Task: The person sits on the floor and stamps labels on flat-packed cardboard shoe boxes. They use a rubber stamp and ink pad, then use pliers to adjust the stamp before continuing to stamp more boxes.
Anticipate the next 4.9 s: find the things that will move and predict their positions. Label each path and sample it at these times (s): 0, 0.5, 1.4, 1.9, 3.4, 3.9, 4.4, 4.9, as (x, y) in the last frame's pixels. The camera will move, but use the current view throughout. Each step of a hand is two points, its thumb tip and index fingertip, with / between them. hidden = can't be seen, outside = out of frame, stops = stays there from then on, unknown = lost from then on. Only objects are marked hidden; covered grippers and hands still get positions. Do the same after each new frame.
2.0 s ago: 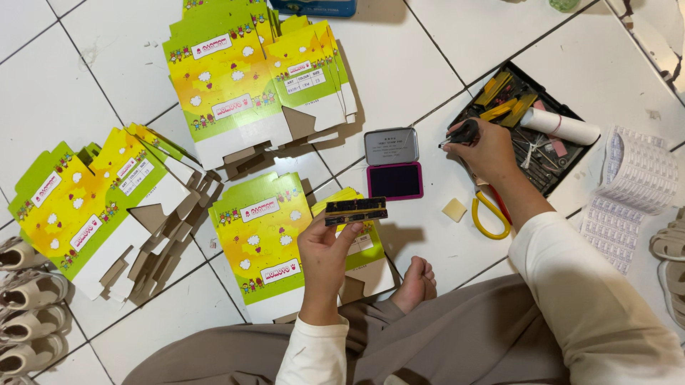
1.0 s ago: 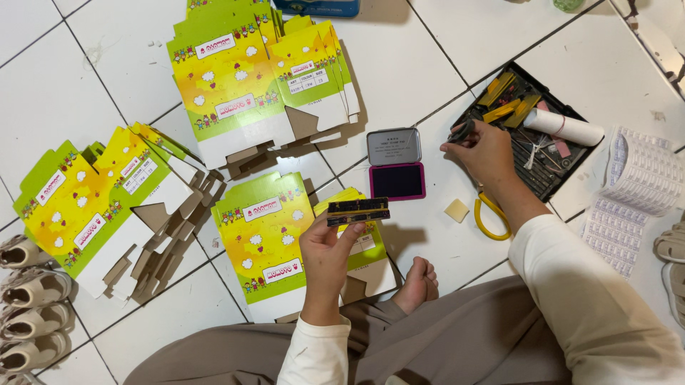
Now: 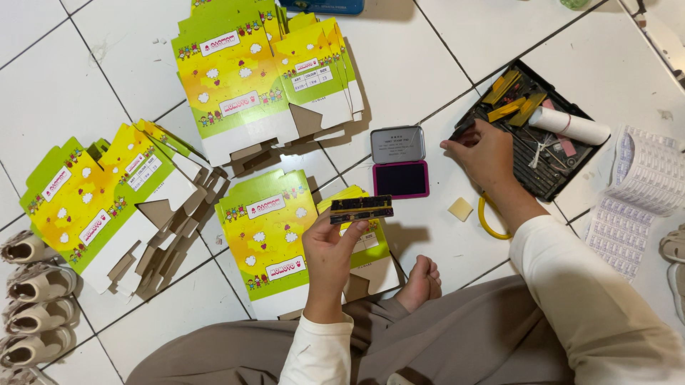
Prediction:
black tweezer pliers with white tips: (462, 132) (462, 131) (502, 173) (503, 218) (450, 259) (464, 258) (452, 274) (469, 255)
yellow rubber stamp strip: (361, 202) (361, 201) (395, 220) (397, 224) (392, 257) (391, 257) (395, 255) (397, 256)
yellow rubber stamp strip: (363, 214) (363, 214) (398, 234) (400, 237) (400, 273) (401, 275) (401, 272) (408, 274)
left hand: (365, 224)/(362, 210) (365, 222)/(362, 208) (397, 240)/(392, 226) (399, 243)/(395, 229) (400, 263)/(401, 253) (412, 267)/(410, 254) (406, 265)/(407, 252) (412, 267)/(414, 254)
right hand: (443, 145)/(459, 138) (443, 145)/(458, 137) (469, 187)/(474, 163) (456, 235)/(465, 206) (414, 278)/(424, 239) (423, 281)/(428, 239) (411, 279)/(425, 244) (427, 274)/(431, 236)

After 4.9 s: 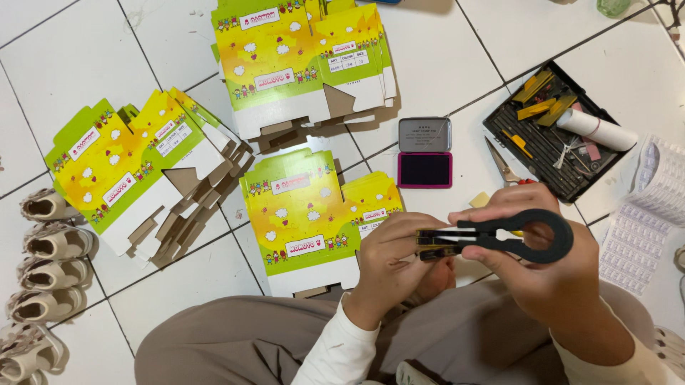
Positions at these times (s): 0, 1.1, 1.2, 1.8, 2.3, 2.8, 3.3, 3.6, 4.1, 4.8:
black tweezer pliers with white tips: (505, 235) (492, 247) (495, 242) (495, 231) (520, 178) (431, 222) (414, 254) (404, 297) (397, 299) (448, 281)
yellow rubber stamp strip: (427, 236) (424, 233) (424, 233) (429, 243) (426, 228) (310, 245) (316, 255) (332, 273) (335, 271) (330, 277)
yellow rubber stamp strip: (437, 253) (432, 253) (433, 253) (438, 259) (429, 244) (315, 260) (321, 271) (321, 293) (327, 291) (333, 291)
left hand: (441, 248)/(445, 235) (437, 248)/(440, 233) (436, 248)/(441, 234) (433, 251)/(440, 239) (423, 244)/(420, 230) (318, 266)/(309, 256) (325, 276)/(308, 260) (337, 290)/(332, 274) (339, 291)/(335, 274) (327, 290)/(322, 276)
right hand: (460, 252)/(468, 215) (446, 253)/(463, 221) (447, 253)/(465, 218) (457, 252)/(463, 222) (482, 188)/(490, 169) (411, 243)/(435, 179) (402, 274)/(422, 225) (375, 300)/(422, 264) (370, 293)/(411, 273) (407, 279)/(471, 260)

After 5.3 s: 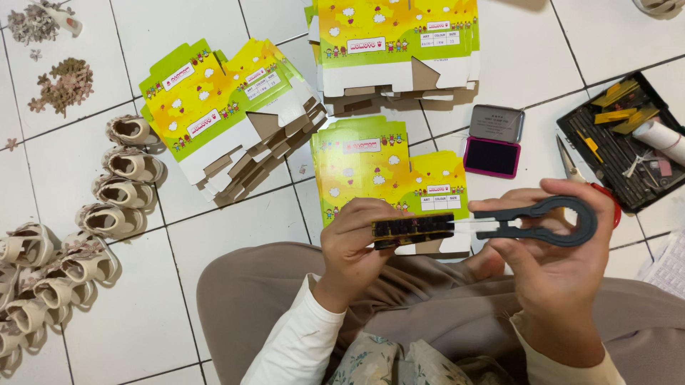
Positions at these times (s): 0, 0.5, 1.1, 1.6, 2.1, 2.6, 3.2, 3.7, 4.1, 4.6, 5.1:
black tweezer pliers with white tips: (530, 222) (559, 240) (548, 252) (524, 254) (513, 247) (514, 236) (523, 230) (484, 251) stops
yellow rubber stamp strip: (413, 226) (414, 232) (422, 240) (418, 243) (421, 231) (420, 227) (395, 242) (391, 257) (390, 251) (389, 245) (391, 243)
yellow rubber stamp strip: (414, 238) (414, 247) (420, 253) (419, 256) (419, 244) (419, 240) (407, 250) (394, 271) (393, 265) (390, 261) (392, 259)
left hand: (403, 237)/(408, 218) (405, 241)/(409, 225) (410, 246)/(417, 232) (415, 244)/(426, 232) (401, 237)/(407, 233) (410, 240)/(414, 227) (393, 228)/(400, 244) (412, 263)/(403, 225) (404, 243)/(412, 233) (392, 218)/(408, 245) (392, 216)/(416, 236)
right hand: (493, 236)/(555, 188) (510, 237)/(598, 204) (501, 242)/(584, 225) (485, 240)/(562, 227) (468, 240)/(546, 227) (478, 237)/(549, 216) (486, 231)/(556, 208) (454, 253)/(514, 225) (452, 248)/(508, 218) (457, 246)/(514, 220) (453, 241)/(511, 219)

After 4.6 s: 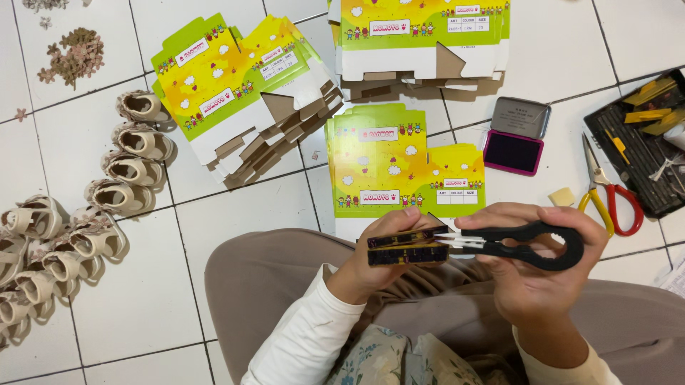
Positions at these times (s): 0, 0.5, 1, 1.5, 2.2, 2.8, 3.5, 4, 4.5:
black tweezer pliers with white tips: (514, 244) (512, 246) (506, 248) (562, 230) (449, 190) (663, 191) (669, 153) stops
yellow rubber stamp strip: (405, 237) (406, 236) (406, 234) (405, 233) (420, 177) (436, 187) (429, 185) (487, 148) (509, 147)
yellow rubber stamp strip: (407, 255) (408, 252) (407, 252) (408, 250) (425, 188) (669, 158) (648, 115) stops
left hand: (408, 210)/(424, 239) (408, 207)/(432, 230) (408, 212)/(429, 228) (408, 206)/(436, 238) (413, 189)/(413, 182) (429, 192)/(428, 185) (423, 191)/(425, 185) (439, 233)/(446, 189) (412, 212)/(443, 186)
right hand: (478, 243)/(544, 220) (474, 237)/(543, 218) (469, 244)/(531, 224) (522, 237)/(574, 198) (431, 192)/(434, 182) (673, 152)/(664, 154) (499, 178)/(494, 172) (490, 154)/(497, 148) (514, 150)/(512, 145)

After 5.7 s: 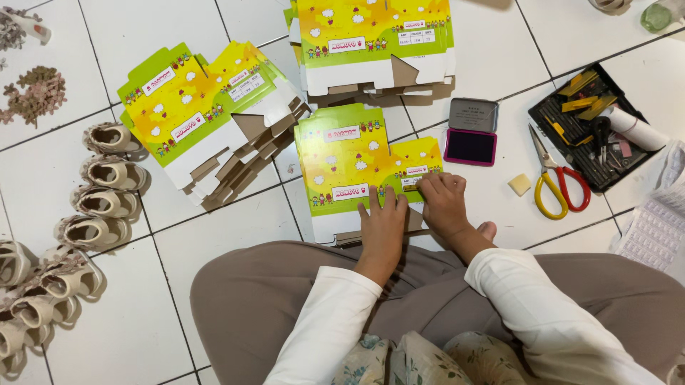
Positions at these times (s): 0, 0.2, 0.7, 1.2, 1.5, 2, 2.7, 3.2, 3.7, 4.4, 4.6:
yellow rubber stamp strip: (416, 187) (416, 188) (442, 202) (478, 206) (479, 122) (465, 142) (416, 187) (412, 188) (452, 162) (505, 145) (490, 128)
flat green and yellow shoe box: (363, 174) (363, 174) (363, 174) (379, 176) (385, 20) (385, 20) (385, 20) (385, 20) (385, 20) (385, 20) hidden
flat green and yellow shoe box: hidden hidden hidden hidden (364, 176) (364, 176) (364, 176) (364, 176) (364, 176) (374, 94) (375, 29)
left hand: (395, 218)/(399, 194) (395, 213)/(403, 185) (345, 210)/(325, 195) (324, 225)/(312, 207) (304, 120)/(281, 113) (390, 232)/(393, 204) (393, 217)/(401, 195) (392, 217)/(402, 192) (362, 199)/(346, 176) (307, 167)/(295, 151) (304, 129)/(294, 128)
right hand: (425, 194)/(418, 184) (423, 193)/(418, 185) (450, 196)/(452, 189) (486, 207)/(480, 204) (485, 126)/(486, 123) (472, 145)/(469, 139) (428, 191)/(421, 182) (424, 192)/(418, 185) (457, 173)/(457, 169) (515, 147)/(508, 138) (490, 127)/(489, 124)

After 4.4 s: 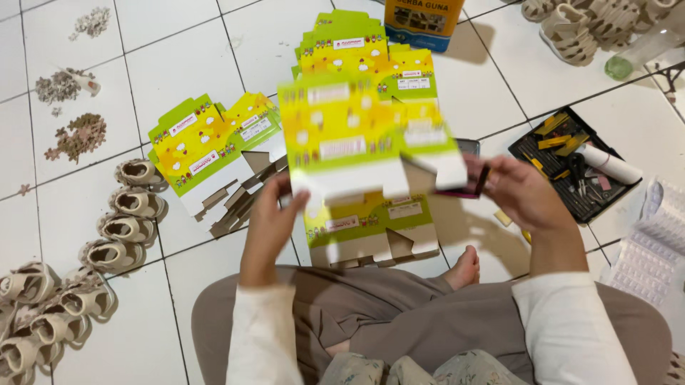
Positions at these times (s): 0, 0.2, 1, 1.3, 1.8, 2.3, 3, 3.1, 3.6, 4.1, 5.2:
yellow rubber stamp strip: (482, 178) (474, 163) (405, 215) (401, 217) (401, 218) (426, 246) (473, 165) (472, 176) (454, 176) (402, 215) (423, 240)
flat green and yellow shoe box: (364, 134) (365, 81) (365, 81) (365, 81) (365, 81) (365, 81) hidden hidden hidden hidden hidden
flat green and yellow shoe box: (364, 221) (364, 221) (364, 221) (364, 221) (364, 221) (358, 207) (360, 85) stops
left hand: (303, 196)/(295, 183) (302, 164)/(295, 163) (384, 247)/(389, 228) (386, 245)/(390, 227) (385, 246)/(391, 221) (329, 249)/(308, 250) (284, 166)/(274, 160) (304, 193)/(299, 186) (386, 265)/(391, 225) (386, 250)/(392, 228) (322, 246)/(308, 250)
right hand: (491, 179)/(485, 171) (474, 163)/(473, 160) (418, 217)/(411, 210) (413, 222)/(406, 214) (410, 224)/(402, 217) (434, 244)/(432, 243) (476, 168)/(475, 164) (479, 178)/(479, 175) (462, 182)/(460, 178) (416, 221)/(408, 212) (432, 242)/(432, 238)

